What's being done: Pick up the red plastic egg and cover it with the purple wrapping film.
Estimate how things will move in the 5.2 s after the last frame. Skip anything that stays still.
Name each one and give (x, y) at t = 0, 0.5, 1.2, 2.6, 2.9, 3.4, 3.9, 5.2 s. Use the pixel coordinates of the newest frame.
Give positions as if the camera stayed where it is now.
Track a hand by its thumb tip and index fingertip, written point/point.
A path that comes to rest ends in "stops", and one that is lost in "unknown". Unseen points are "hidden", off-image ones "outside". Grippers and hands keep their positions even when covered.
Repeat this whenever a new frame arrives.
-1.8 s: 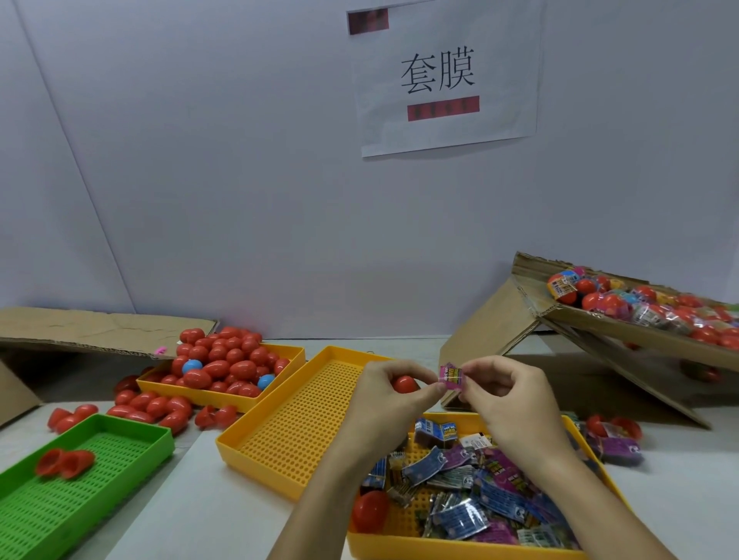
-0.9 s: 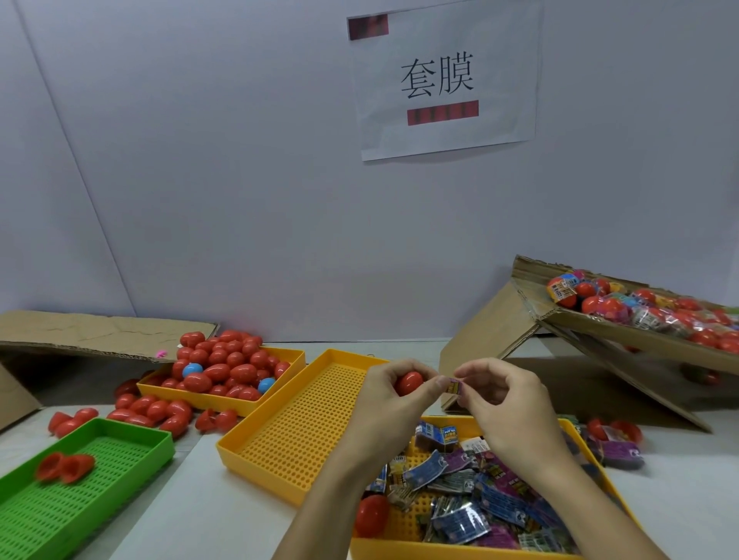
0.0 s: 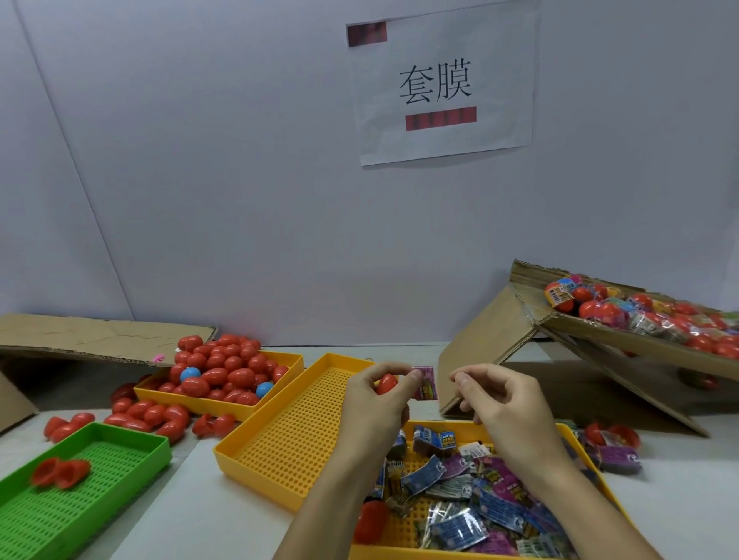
red plastic egg: (387, 384) (395, 387) (400, 393) (399, 392) (402, 391) (403, 386) (398, 385) (413, 391)
purple wrapping film: (424, 382) (434, 388) (442, 399) (438, 405) (444, 398) (440, 387) (430, 381) (447, 402)
left hand: (420, 370)/(421, 374) (432, 373)/(431, 379) (437, 383)/(440, 390) (430, 389)/(446, 391) (441, 382)/(446, 376) (436, 386)/(437, 362) (425, 373)/(426, 376) (434, 386)/(439, 381)
right hand: (458, 376)/(451, 377) (446, 377)/(434, 384) (455, 380)/(440, 386) (443, 410)/(431, 371) (442, 399)/(440, 361) (441, 390)/(448, 358) (433, 391)/(439, 368) (446, 383)/(438, 395)

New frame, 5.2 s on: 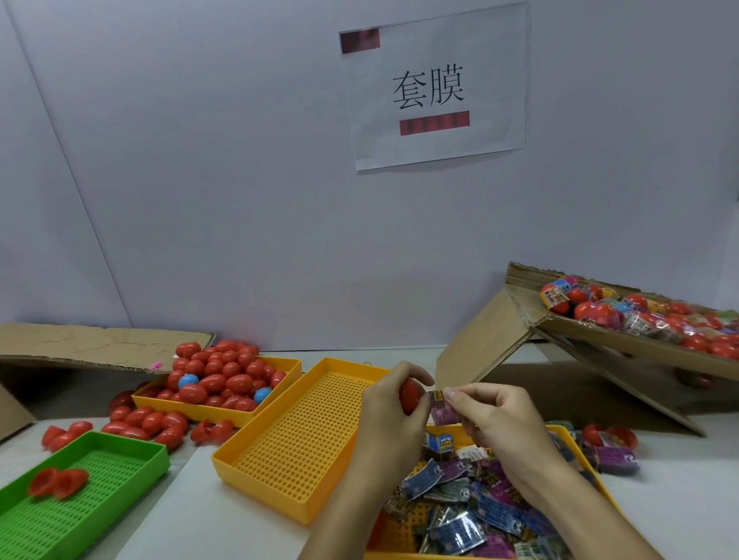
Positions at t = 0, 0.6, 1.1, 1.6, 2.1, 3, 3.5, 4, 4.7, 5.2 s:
red plastic egg: (410, 395) (419, 391) (427, 388) (433, 397) (420, 389) (418, 392) (425, 391) (431, 389) stops
purple wrapping film: (443, 405) (462, 388) (463, 390) (462, 385) (453, 384) (436, 385) (443, 379) (451, 381) stops
left hand: (430, 389)/(435, 385) (421, 396)/(426, 389) (428, 377)/(429, 377) (424, 379)/(429, 379) (414, 374)/(424, 380) (439, 387)/(435, 386) (445, 390)/(436, 375) (442, 388)/(442, 377) (443, 392)/(436, 377) (449, 396)/(440, 373)
right hand: (443, 386)/(435, 399) (468, 381)/(462, 386) (469, 378)/(465, 376) (468, 373)/(465, 375) (460, 375)/(456, 370) (443, 390)/(435, 380) (445, 380)/(450, 373) (447, 387)/(444, 369) (453, 385)/(446, 376) (451, 384)/(442, 377)

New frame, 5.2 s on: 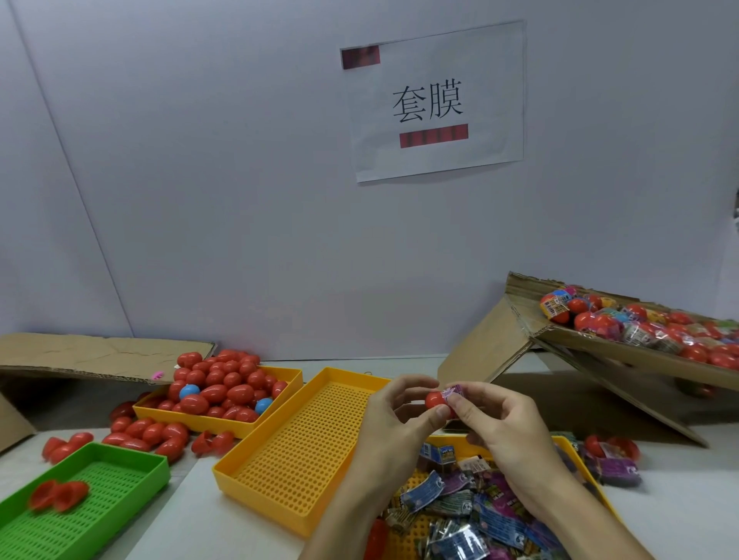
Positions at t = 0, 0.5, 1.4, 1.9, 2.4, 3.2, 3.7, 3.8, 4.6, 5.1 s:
purple wrapping film: (451, 394) (446, 395) (433, 392) (438, 392) (428, 395) (437, 393) (435, 397) (437, 399) (433, 398) (434, 404)
left hand: (450, 407)/(441, 384) (434, 391)/(439, 389) (447, 391)/(447, 384) (439, 386)/(450, 393) (443, 390)/(455, 407) (435, 381)/(459, 404) (425, 381)/(457, 404) (432, 382)/(455, 402) (421, 379)/(457, 412) (414, 385)/(457, 411)
right hand: (452, 396)/(443, 388) (437, 404)/(441, 381) (425, 415)/(436, 381) (430, 414)/(434, 376) (424, 417)/(426, 381) (430, 409)/(434, 375) (428, 410)/(433, 376) (428, 412)/(430, 378) (420, 416)/(425, 378) (422, 415)/(427, 380)

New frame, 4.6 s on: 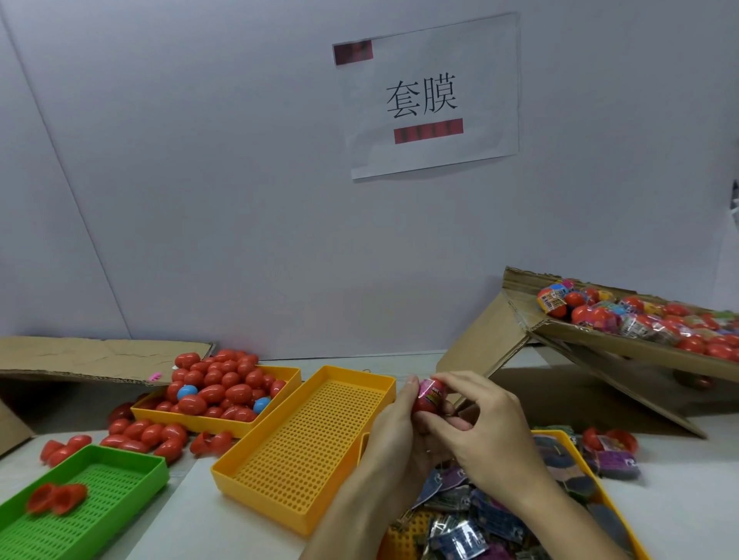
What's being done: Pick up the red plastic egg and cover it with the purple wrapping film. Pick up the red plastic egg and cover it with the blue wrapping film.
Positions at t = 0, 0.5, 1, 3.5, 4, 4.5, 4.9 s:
red plastic egg: (430, 397) (432, 402) (434, 399) hidden hidden (664, 296) (664, 296)
purple wrapping film: (430, 394) (432, 400) (434, 397) hidden hidden (664, 296) (664, 296)
red plastic egg: hidden hidden hidden hidden hidden (332, 323) (423, 322)
left hand: (418, 375)/(455, 408) (412, 381)/(454, 407) (415, 382)/(451, 401) (264, 351)/(260, 350) unknown
right hand: (417, 413)/(422, 374) (419, 411)/(424, 376) (422, 406)/(421, 379) (435, 407)/(424, 393) (434, 404)/(423, 392) (443, 398)/(428, 389) (448, 397)/(435, 410)

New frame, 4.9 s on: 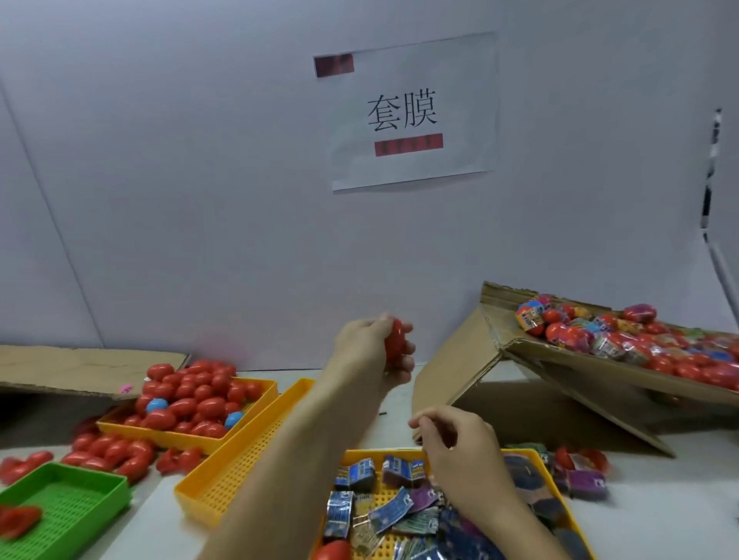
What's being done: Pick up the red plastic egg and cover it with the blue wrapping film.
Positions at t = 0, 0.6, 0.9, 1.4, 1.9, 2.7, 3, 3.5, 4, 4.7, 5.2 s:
red plastic egg: (395, 339) (375, 410) (376, 405) (376, 402) (371, 393) (365, 396) (363, 395) (352, 409) (361, 422) (373, 440) (371, 440)
blue wrapping film: (390, 510) (390, 510) (387, 513) (390, 508) (390, 505) (390, 507) (390, 506) (398, 477) stops
left hand: (383, 320)/(408, 335) (401, 413)/(379, 392) (408, 412)/(374, 393) (406, 400)/(372, 387) (385, 385)/(371, 380) (359, 387)/(376, 374) (361, 385)/(377, 374) (363, 406)/(376, 400) (373, 416)/(391, 432) (394, 424)/(400, 435) (399, 454)/(401, 467)
right hand: (420, 416)/(407, 429) (389, 473)/(393, 470) (376, 500)/(388, 477) (385, 494)/(386, 472) (386, 493)/(387, 475) (384, 489)/(385, 479) (384, 489)/(385, 480) (398, 448)/(395, 466) (397, 451)/(387, 466) (398, 457)/(392, 461) (401, 447)/(394, 465)

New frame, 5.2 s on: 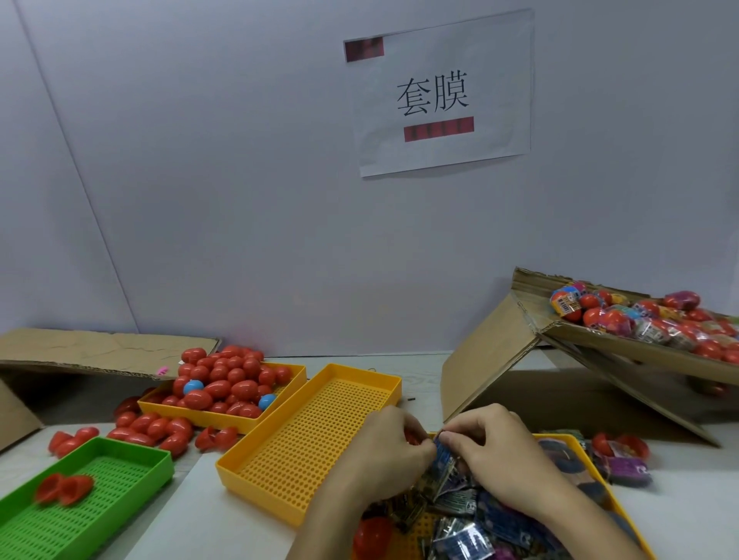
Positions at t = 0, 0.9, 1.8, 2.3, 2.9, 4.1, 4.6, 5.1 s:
red plastic egg: (406, 421) (402, 420) (399, 411) (394, 410) (397, 409) (413, 415) (410, 411) (404, 407)
blue wrapping film: (438, 462) (439, 441) (435, 409) (437, 406) (445, 406) (447, 409) (440, 405) (450, 413)
left hand: (435, 435)/(436, 449) (436, 412)/(436, 426) (436, 406)/(434, 417) (434, 397)/(429, 412) (435, 409)/(432, 406) (440, 411)/(451, 434) (446, 406)/(439, 411) (446, 401)/(444, 413)
right hand: (437, 428)/(430, 446) (441, 415)/(438, 438) (445, 395)/(438, 410) (447, 393)/(441, 411) (449, 387)/(443, 408) (443, 389)/(447, 421) (438, 403)/(436, 408) (442, 408)/(449, 407)

